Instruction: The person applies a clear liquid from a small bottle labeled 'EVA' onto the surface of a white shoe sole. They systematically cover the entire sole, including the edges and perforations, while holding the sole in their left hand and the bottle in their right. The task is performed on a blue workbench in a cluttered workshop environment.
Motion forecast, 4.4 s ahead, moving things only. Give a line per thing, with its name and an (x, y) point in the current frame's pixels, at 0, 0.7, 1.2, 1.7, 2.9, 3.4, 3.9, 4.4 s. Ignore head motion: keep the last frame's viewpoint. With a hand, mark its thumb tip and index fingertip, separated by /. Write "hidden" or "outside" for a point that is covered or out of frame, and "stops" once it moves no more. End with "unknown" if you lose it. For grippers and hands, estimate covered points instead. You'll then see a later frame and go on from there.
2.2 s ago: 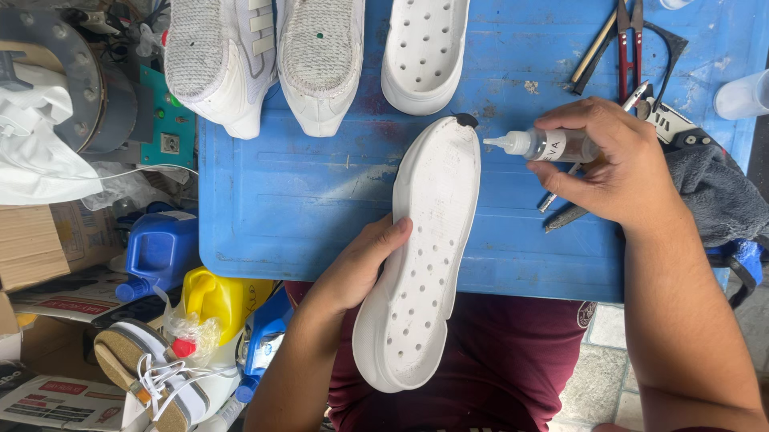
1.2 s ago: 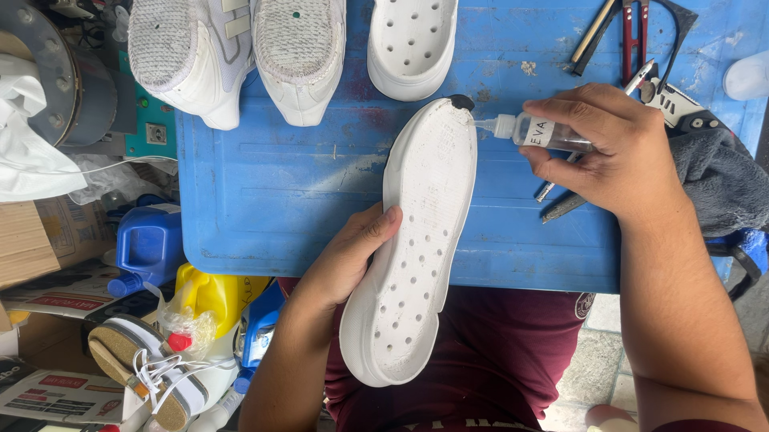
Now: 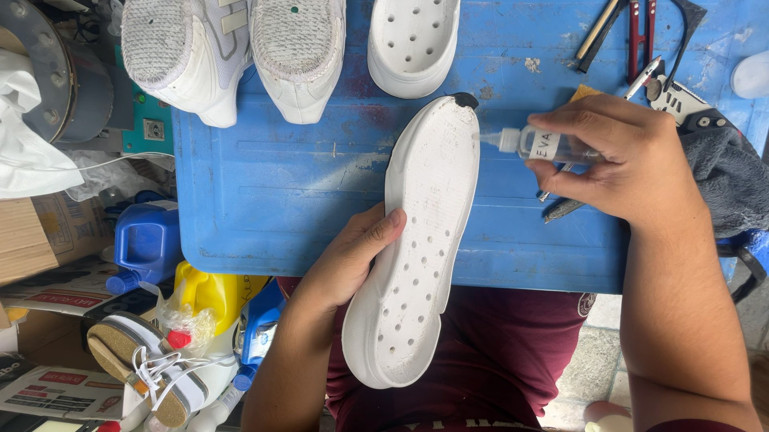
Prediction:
white shoe sole with black toe tip: (418, 240) (421, 241) (428, 241) (433, 228) (440, 226) (440, 222) (455, 196) (450, 192)
small clear bottle labeled EVA: (544, 145) (545, 172) (543, 194) (555, 179) (540, 208) (538, 211) (549, 204) (547, 200)
left hand: (396, 211)/(427, 217) (400, 218)/(431, 215) (408, 225)/(432, 215) (421, 221)/(435, 206) (436, 234)/(439, 195) (440, 239)/(441, 191) (447, 237)/(446, 168) (449, 243)/(443, 168)
right hand: (529, 158)/(535, 119) (530, 187)/(539, 149) (532, 210)/(534, 172) (541, 197)/(556, 158) (526, 220)/(536, 185) (525, 224)/(535, 188) (529, 210)/(542, 176) (531, 210)/(545, 175)

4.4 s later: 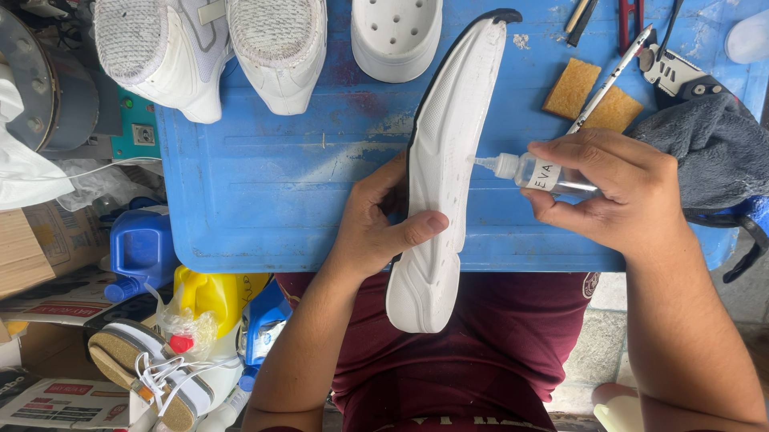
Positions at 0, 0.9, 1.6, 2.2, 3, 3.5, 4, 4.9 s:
white shoe sole with black toe tip: (442, 174) (440, 175) (439, 173) (441, 174) (438, 172) (437, 163) (426, 142) (425, 142)
small clear bottle labeled EVA: (544, 175) (537, 192) (536, 189) (535, 201) (536, 196) (532, 205) (528, 197) (521, 209)
left hand: (443, 225)/(434, 150) (441, 227)/(435, 154) (441, 227)/(433, 150) (443, 224)/(433, 149) (438, 223)/(434, 149) (428, 221)/(434, 140) (413, 206)/(432, 147) (412, 206)/(429, 147)
right hand: (528, 187)/(540, 149) (524, 207)/(526, 167) (523, 202)/(527, 162) (523, 212)/(528, 176) (522, 212)/(530, 171) (515, 225)/(522, 181) (510, 211)/(521, 177) (506, 219)/(516, 189)

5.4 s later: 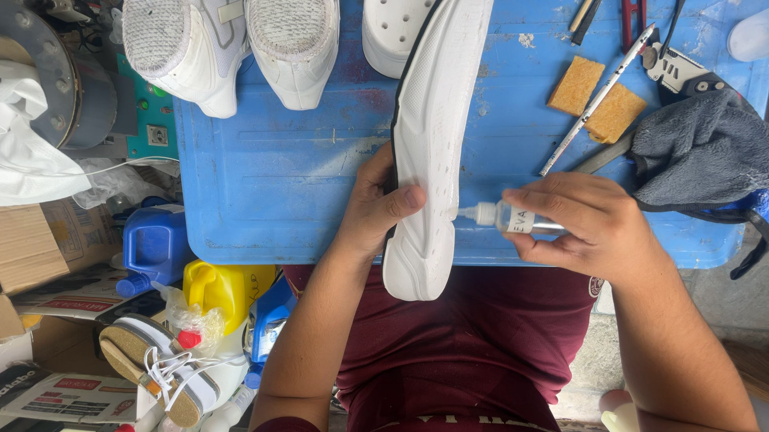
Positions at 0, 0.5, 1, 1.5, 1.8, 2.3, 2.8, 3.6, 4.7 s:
white shoe sole with black toe tip: (429, 137) (428, 136) (405, 131) (392, 139) (392, 140) (376, 134) (391, 135) (402, 141) (399, 122)
small clear bottle labeled EVA: (521, 220) (514, 227) (543, 138) (518, 112) (518, 112) (518, 112) (523, 132) (511, 197) (516, 184)
left hand: (417, 199)/(433, 144) (414, 199)/(433, 143) (383, 184)/(410, 143) (374, 192)/(395, 150) (375, 194)/(400, 154) (365, 202)/(390, 153) (390, 200)/(395, 143) (404, 201)/(396, 135) (404, 183)/(394, 124)
right hand: (505, 232)/(509, 198) (506, 241)/(504, 209) (522, 165)/(575, 108) (583, 222)/(617, 203) (571, 316)/(612, 293) (560, 238)/(647, 178) (501, 160)/(539, 117) (506, 215)/(493, 180) (508, 208)/(496, 174)

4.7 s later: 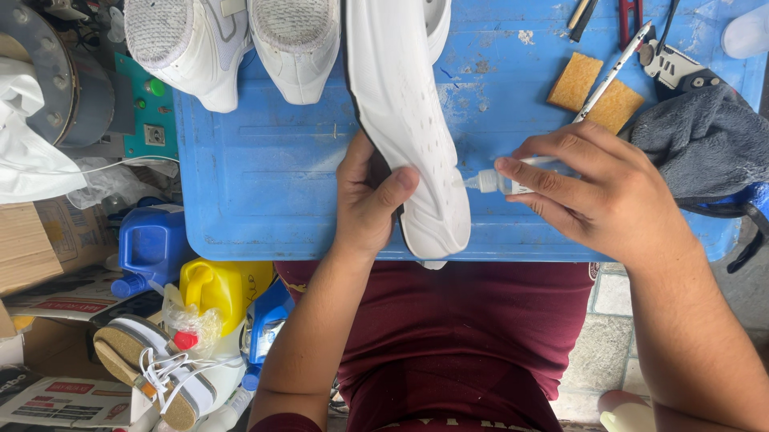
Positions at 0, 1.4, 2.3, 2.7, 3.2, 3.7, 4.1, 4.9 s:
white shoe sole with black toe tip: (406, 116) (441, 111) (455, 106) (412, 173) (385, 195) (393, 172) (401, 222) (396, 247)
small clear bottle labeled EVA: (521, 179) (523, 192) (524, 202) (526, 191) (530, 183) (529, 188) (533, 181) (546, 180)
left hand: (411, 176)/(401, 119) (442, 191)/(426, 102) (442, 218)/(415, 109) (448, 247)/(356, 105) (449, 281)/(383, 148) (454, 254)/(394, 136) (456, 258)/(419, 152) (456, 281)/(383, 158)
right hand: (513, 203)/(502, 168) (513, 208)/(513, 172) (512, 219)/(514, 179) (514, 206)/(519, 165) (514, 201)/(521, 164) (517, 203)/(522, 165) (519, 195)/(529, 159) (531, 195)/(544, 156)

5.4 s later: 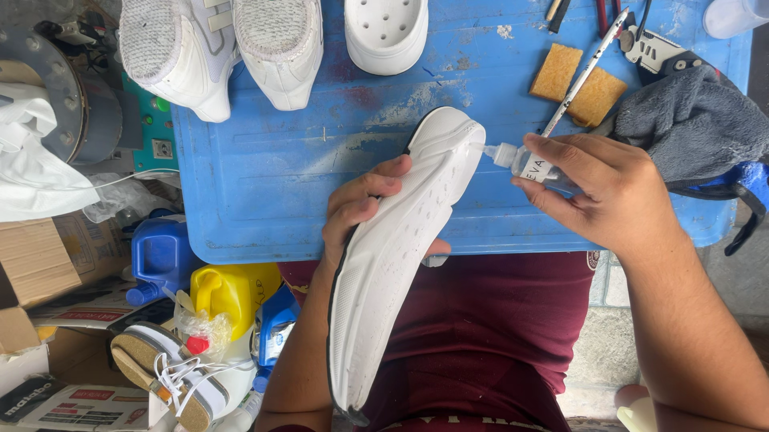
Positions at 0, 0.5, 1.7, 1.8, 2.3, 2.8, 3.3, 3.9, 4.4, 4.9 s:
white shoe sole with black toe tip: (394, 242) (417, 249) (410, 219) (414, 209) (434, 193) (435, 193) (432, 193) (429, 192) (425, 191) (422, 191)
small clear bottle labeled EVA: (536, 167) (531, 186) (554, 158) (556, 154) (545, 160) (548, 160) (541, 171) (536, 174) (526, 194) (527, 191)
left hand: (451, 256)/(384, 202) (450, 246)/(413, 231) (322, 208)/(382, 179) (341, 220)/(391, 172) (390, 242)/(409, 156) (393, 247)/(407, 160) (388, 245)/(407, 159) (382, 236)/(402, 154) (374, 231)/(398, 149) (365, 227)/(394, 148)
right hand: (521, 185)/(532, 144) (520, 203)/(526, 162) (531, 176)/(550, 133) (536, 173)/(556, 131) (527, 174)/(544, 129) (528, 179)/(543, 135) (523, 187)/(538, 144) (517, 186)/(532, 148) (512, 208)/(521, 165) (509, 209)/(522, 165)

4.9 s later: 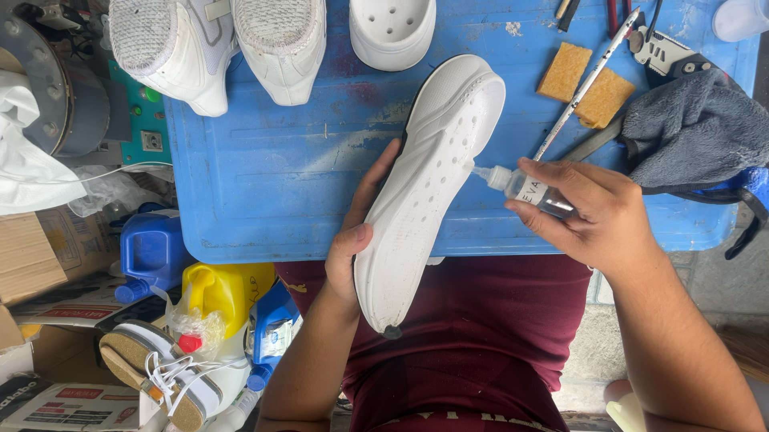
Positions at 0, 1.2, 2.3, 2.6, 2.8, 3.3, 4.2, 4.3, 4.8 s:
white shoe sole with black toe tip: (425, 192) (443, 173) (437, 170) (435, 171) (435, 170) (437, 168) (438, 169) (437, 170) (436, 141)
small clear bottle labeled EVA: (531, 192) (547, 173) (544, 155) (533, 182) (528, 196) (533, 185) (532, 197) (527, 206) (526, 198)
left hand: (368, 229)/(396, 146) (392, 234)/(411, 122) (396, 219)/(407, 121) (393, 220)/(405, 121) (391, 220)/(405, 121) (390, 216)/(406, 122) (402, 213)/(407, 122) (401, 212)/(406, 123) (404, 206)/(400, 93)
right hand: (513, 210)/(526, 165) (527, 190)/(544, 142) (526, 178)/(537, 135) (520, 199)/(525, 158) (516, 213)/(517, 174) (518, 204)/(526, 164) (516, 219)/(519, 176) (515, 225)/(515, 185) (514, 215)/(514, 177)

